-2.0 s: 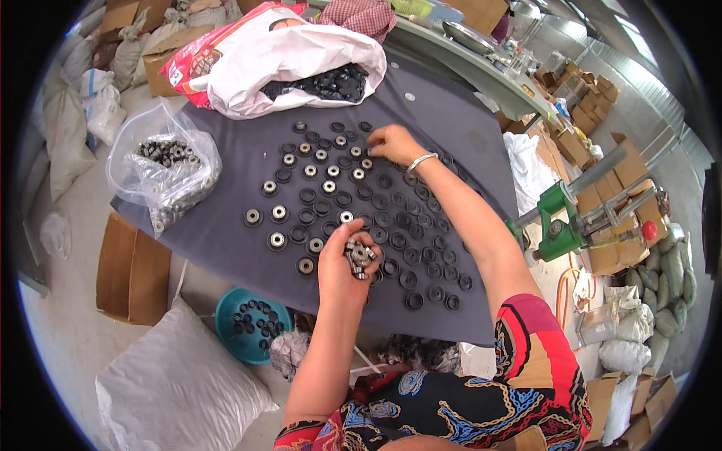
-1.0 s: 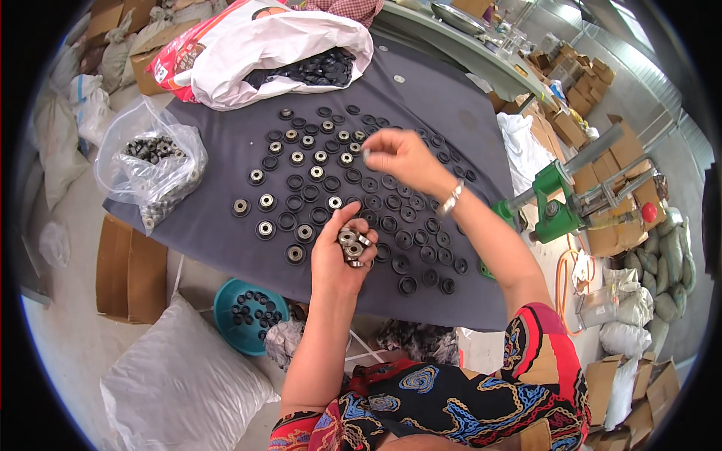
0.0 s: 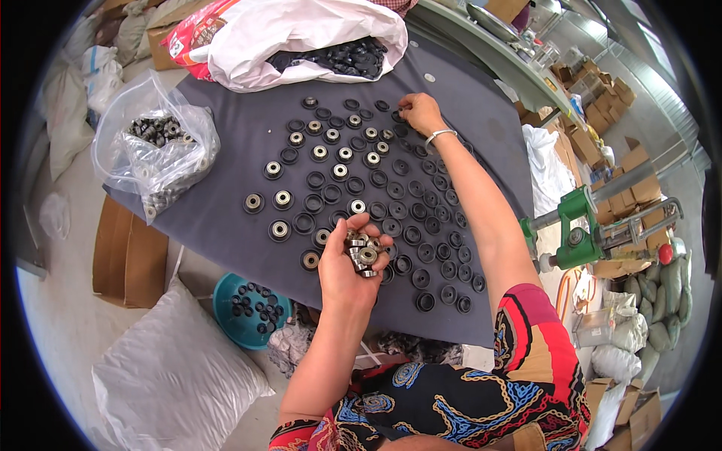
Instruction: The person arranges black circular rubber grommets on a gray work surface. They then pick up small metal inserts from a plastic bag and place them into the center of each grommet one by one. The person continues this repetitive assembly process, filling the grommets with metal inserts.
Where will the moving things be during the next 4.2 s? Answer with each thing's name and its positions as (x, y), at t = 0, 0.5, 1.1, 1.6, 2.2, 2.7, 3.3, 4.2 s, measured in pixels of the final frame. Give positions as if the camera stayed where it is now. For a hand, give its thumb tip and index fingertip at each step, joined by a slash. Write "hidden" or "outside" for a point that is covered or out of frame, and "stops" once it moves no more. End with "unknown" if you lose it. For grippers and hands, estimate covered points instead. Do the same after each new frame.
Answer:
handful of metal inserts: (363, 253) (364, 252) (371, 254) (357, 245) (367, 250) (363, 251) (367, 247) (384, 260)
small round metal insert: hidden hidden hidden (356, 240) (409, 128) (398, 128) (403, 129) (403, 129)
left hand: (337, 221)/(362, 217) (337, 220)/(362, 216) (345, 216)/(367, 213) (337, 217)/(361, 215) (345, 217)/(366, 217) (342, 219)/(364, 219) (342, 215)/(368, 215) (374, 214)/(393, 229)
right hand: (401, 114)/(401, 105) (397, 115)/(398, 108) (374, 249)/(366, 234) (375, 275)/(363, 258) (410, 134)/(409, 124) (399, 133)/(397, 123) (368, 213)/(366, 203) (390, 235)/(384, 219)

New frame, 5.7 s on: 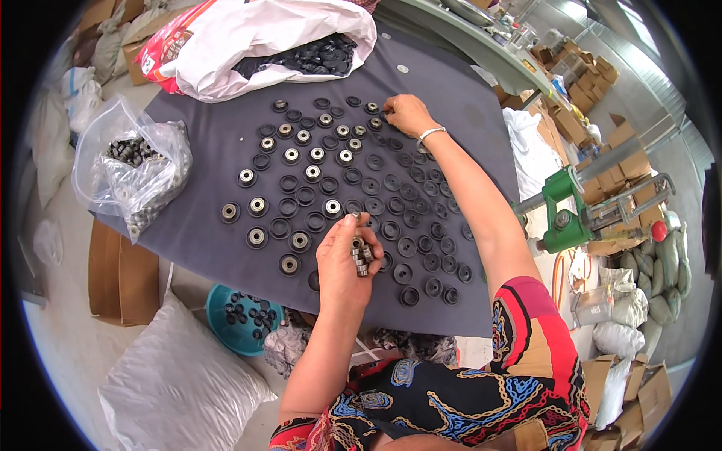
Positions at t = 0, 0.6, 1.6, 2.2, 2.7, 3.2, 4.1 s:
small round metal insert: hidden hidden (363, 216) (358, 206) (400, 118) (400, 115) (404, 121)
left hand: (348, 215)/(365, 218) (344, 215)/(361, 218) (359, 212)/(371, 226) (347, 212)/(365, 220) (349, 231)/(356, 212) (350, 230)/(354, 213) (331, 212)/(358, 209)
right hand: (391, 117)/(386, 110) (390, 113)/(387, 107) (370, 224)/(364, 213) (370, 211)/(358, 190) (404, 123)/(402, 115) (402, 121)/(400, 115) (369, 244)/(355, 228)

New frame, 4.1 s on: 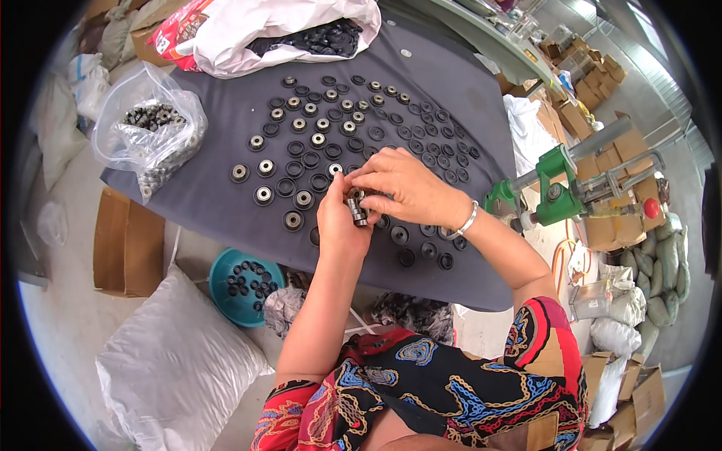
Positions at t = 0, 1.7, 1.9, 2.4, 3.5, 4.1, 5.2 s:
handful of metal inserts: (358, 209) (389, 223) (384, 222) (356, 210) (364, 215) (368, 214) (360, 215)
small round metal insert: hidden hidden hidden hidden (364, 181) hidden (378, 111)
left hand: (334, 174)/(360, 173) (389, 187)/(389, 177) (383, 187)/(379, 175) (345, 178)/(357, 173) (354, 170)/(373, 180) (355, 173)/(368, 181) (351, 178)/(362, 177)
right hand: (368, 202)/(356, 187) (396, 206)/(385, 188) (392, 197)/(383, 184) (382, 136)/(380, 126) (370, 190)/(369, 187) (374, 182)/(367, 165) (382, 121)/(380, 111)

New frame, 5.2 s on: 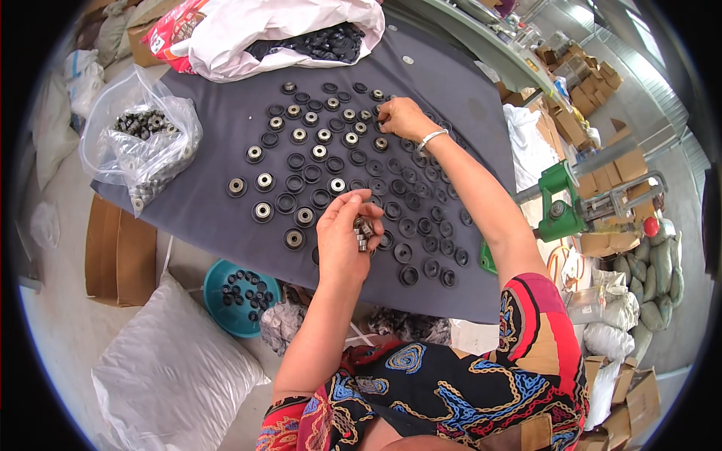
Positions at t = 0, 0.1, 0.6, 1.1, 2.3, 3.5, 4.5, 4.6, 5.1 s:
small round metal insert: hidden hidden hidden (375, 210) (416, 117) stops
left hand: (355, 195)/(366, 194) (348, 192)/(363, 192) (343, 190)/(370, 194) (360, 194)/(379, 199) (364, 197)/(379, 195) (355, 192)/(377, 193) (347, 187)/(382, 196) (356, 187)/(385, 202) (371, 191)/(388, 204)
right hand: (384, 131)/(382, 121) (386, 128)/(383, 118) (380, 234)/(367, 213) (381, 221)/(376, 205) (418, 121)/(419, 115) (416, 123)/(416, 117) (369, 226)/(360, 215) (377, 209)/(370, 198) (388, 212)/(385, 196)

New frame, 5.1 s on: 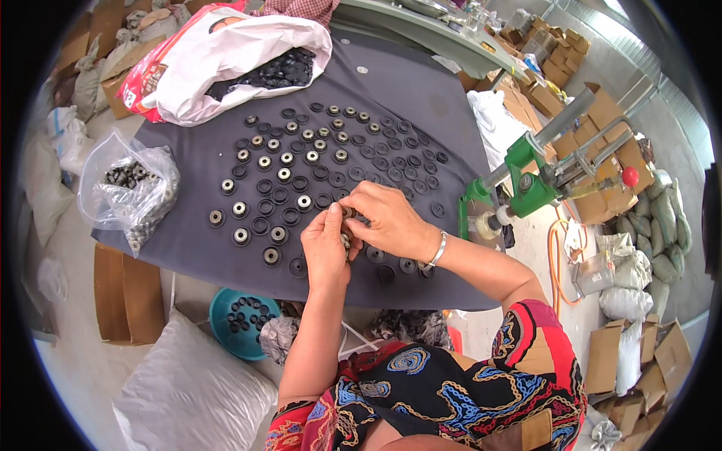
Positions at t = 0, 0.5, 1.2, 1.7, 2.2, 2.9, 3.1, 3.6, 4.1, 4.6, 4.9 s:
small round metal insert: (346, 211) (395, 115) (390, 118) stops
small round metal insert: hidden hidden hidden hidden (345, 215) (392, 131) (393, 129) (390, 130) stops
small round metal insert: hidden hidden hidden hidden hidden hidden hidden hidden hidden (354, 216) (359, 175)
left hand: (332, 203)/(350, 212) (330, 206)/(348, 207) (304, 205)/(331, 200) (311, 200)/(344, 199) (330, 200)/(351, 211) (327, 205)/(348, 207) (327, 205)/(348, 206) (301, 206)/(331, 201) (302, 205)/(336, 198) (342, 206)/(355, 218) (335, 205)/(351, 212)
right hand: (350, 219)/(344, 205) (394, 120)/(395, 114) (386, 120)/(386, 113) (343, 236)/(338, 230) (350, 222)/(344, 208) (394, 132)/(394, 126) (393, 135)/(393, 128) (391, 129)/(393, 122) (341, 250)/(332, 242) (357, 222)/(352, 210) (367, 183)/(364, 169)

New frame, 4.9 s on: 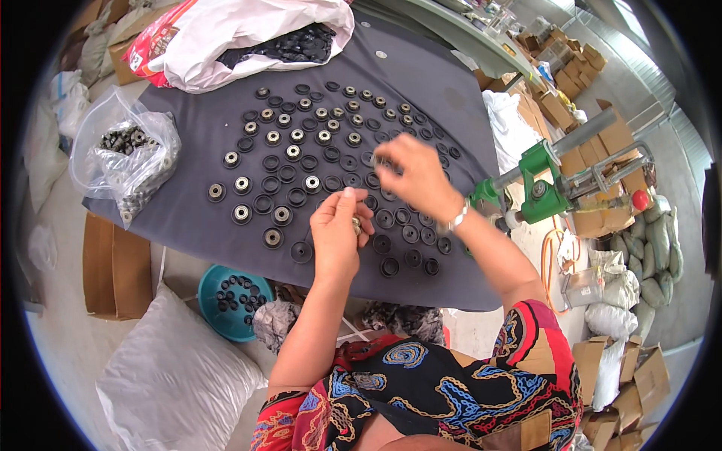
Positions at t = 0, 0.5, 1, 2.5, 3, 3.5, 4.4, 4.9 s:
handful of metal inserts: (357, 227) (346, 226) (338, 219) (333, 222) (325, 217) (322, 215) (316, 210) hidden
small round metal insert: (375, 160) (385, 137) hidden hidden hidden (383, 137) stops
left hand: (348, 188)/(364, 197) (335, 191)/(351, 192) (303, 188)/(332, 184) (318, 189)/(335, 192) (302, 186)/(324, 186) (307, 189)/(330, 183) (287, 191)/(311, 182) (290, 185)/(321, 174)
right hand: (383, 170)/(381, 155) (387, 141)/(385, 134) (375, 162)/(371, 149) (376, 163)/(375, 152) (373, 167)/(372, 154) (343, 234)/(337, 222) (356, 165)/(355, 155) (334, 216)/(324, 205)

